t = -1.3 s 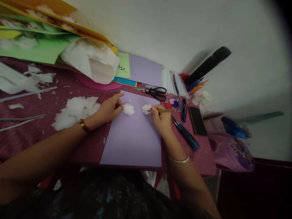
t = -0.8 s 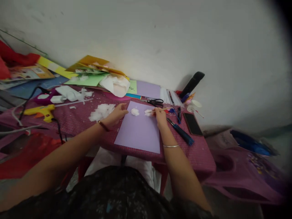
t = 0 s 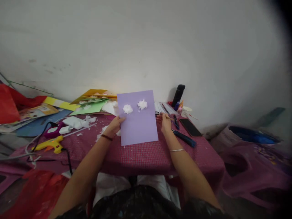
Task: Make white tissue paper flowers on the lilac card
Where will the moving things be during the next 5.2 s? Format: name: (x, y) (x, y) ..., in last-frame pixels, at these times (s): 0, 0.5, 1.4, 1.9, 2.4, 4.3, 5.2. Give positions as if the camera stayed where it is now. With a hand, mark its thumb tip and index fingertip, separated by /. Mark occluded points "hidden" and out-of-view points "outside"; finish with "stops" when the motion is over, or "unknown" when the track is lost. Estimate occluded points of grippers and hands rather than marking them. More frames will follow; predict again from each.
lilac card with two white tissue flowers: (138, 118) (142, 112) (142, 111) (138, 113) (141, 115) stops
thin wooden pencil: (167, 116) (164, 119) (163, 118) (162, 118) (162, 117) (153, 118) (152, 118)
left hand: (127, 119)/(128, 117) (130, 127)/(131, 125) stops
right hand: (163, 113)/(160, 114) (155, 115)/(155, 116) (156, 117)/(156, 118) (153, 118)/(154, 119) (162, 114)/(160, 114) (154, 116)/(152, 117) (153, 117)/(151, 116)

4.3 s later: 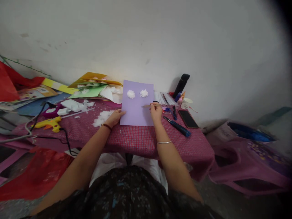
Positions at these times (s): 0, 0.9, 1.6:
thin wooden pencil: (151, 105) (151, 105) (160, 106)

